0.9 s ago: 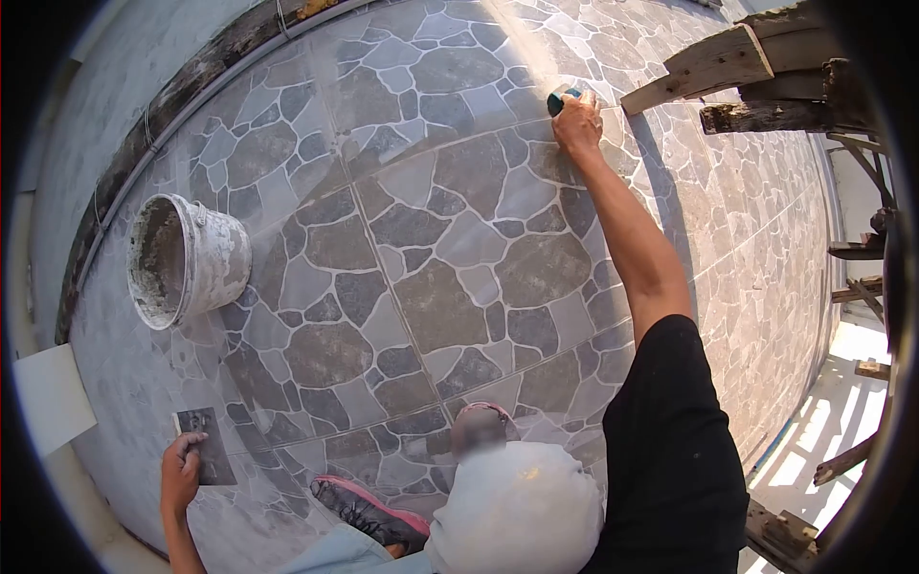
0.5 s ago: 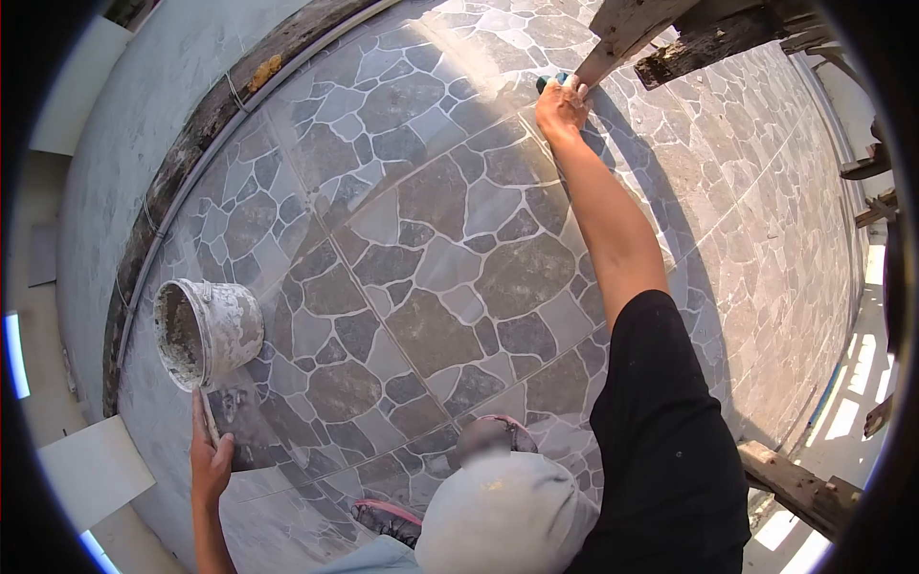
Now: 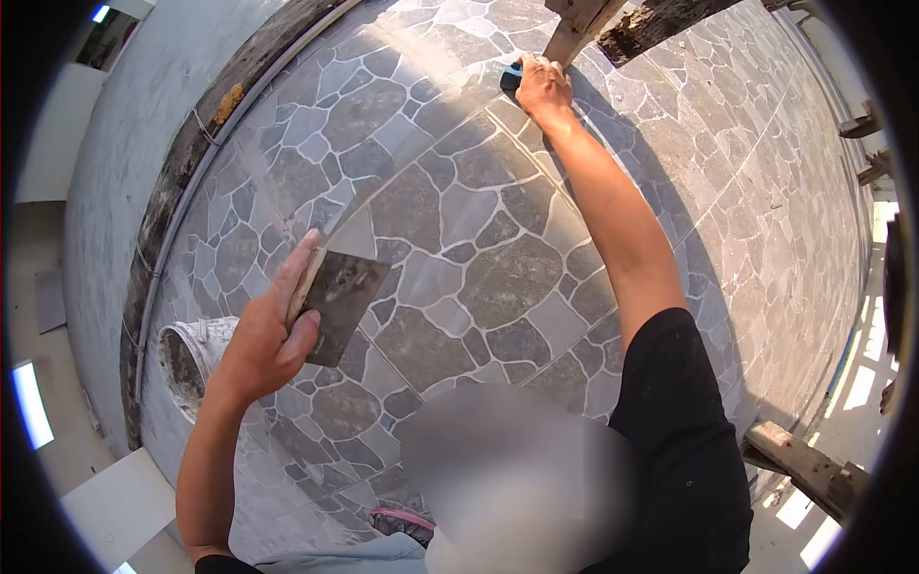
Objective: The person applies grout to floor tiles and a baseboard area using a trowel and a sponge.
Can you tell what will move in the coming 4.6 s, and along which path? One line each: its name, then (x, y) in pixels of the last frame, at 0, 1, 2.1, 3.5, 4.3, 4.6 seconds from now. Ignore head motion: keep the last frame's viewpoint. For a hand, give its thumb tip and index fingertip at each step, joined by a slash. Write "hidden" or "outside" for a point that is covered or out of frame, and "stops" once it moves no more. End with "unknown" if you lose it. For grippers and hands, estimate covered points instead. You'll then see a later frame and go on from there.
flat metal trowel: (339, 306) (258, 464) (269, 452) (260, 465) (246, 508) (243, 509)
blue-green sponge: (515, 79) (509, 90) (508, 98) (472, 97) (430, 63) (549, 197)
left hand: (304, 318)/(302, 238) (248, 480)/(230, 430) (257, 461)/(241, 411) (251, 472)/(232, 426) (234, 520)/(213, 485) (232, 521)/(209, 488)
right hand: (515, 83)/(510, 76) (506, 98)/(508, 92) (506, 100)/(498, 88) (471, 101)/(477, 94) (443, 66)/(425, 61) (570, 199)/(547, 195)

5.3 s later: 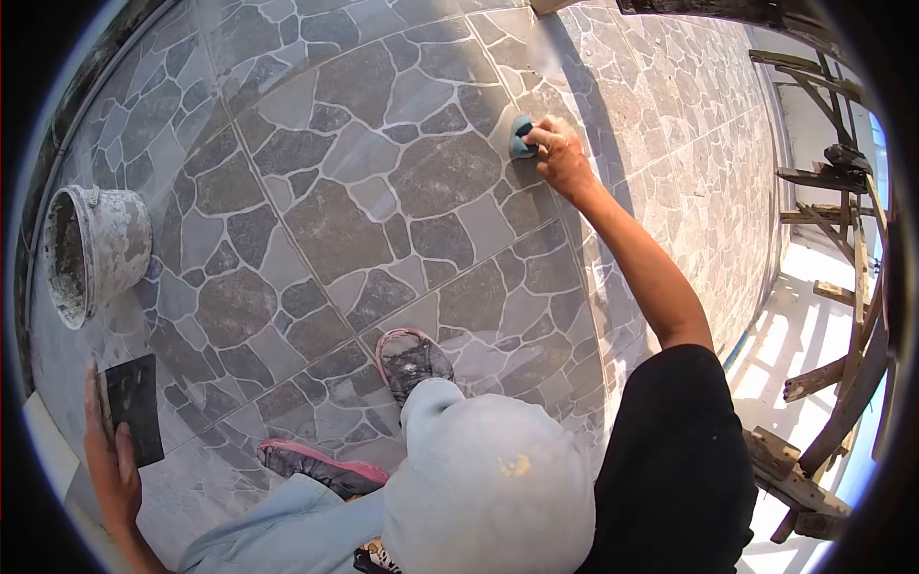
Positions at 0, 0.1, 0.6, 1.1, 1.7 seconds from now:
flat metal trowel: (131, 412) (135, 421) (142, 474) (142, 469) (145, 451)
blue-green sponge: (524, 138) (574, 241) (584, 192) (561, 156) (460, 11)
left hand: (114, 434)/(93, 369) (115, 439)/(96, 372) (133, 494)/(99, 440) (127, 485)/(98, 438) (126, 466)/(102, 421)
right hand: (543, 156)/(529, 141) (590, 252)/(577, 241) (594, 191)/(578, 176) (558, 167)/(574, 154) (481, 12)/(475, 2)

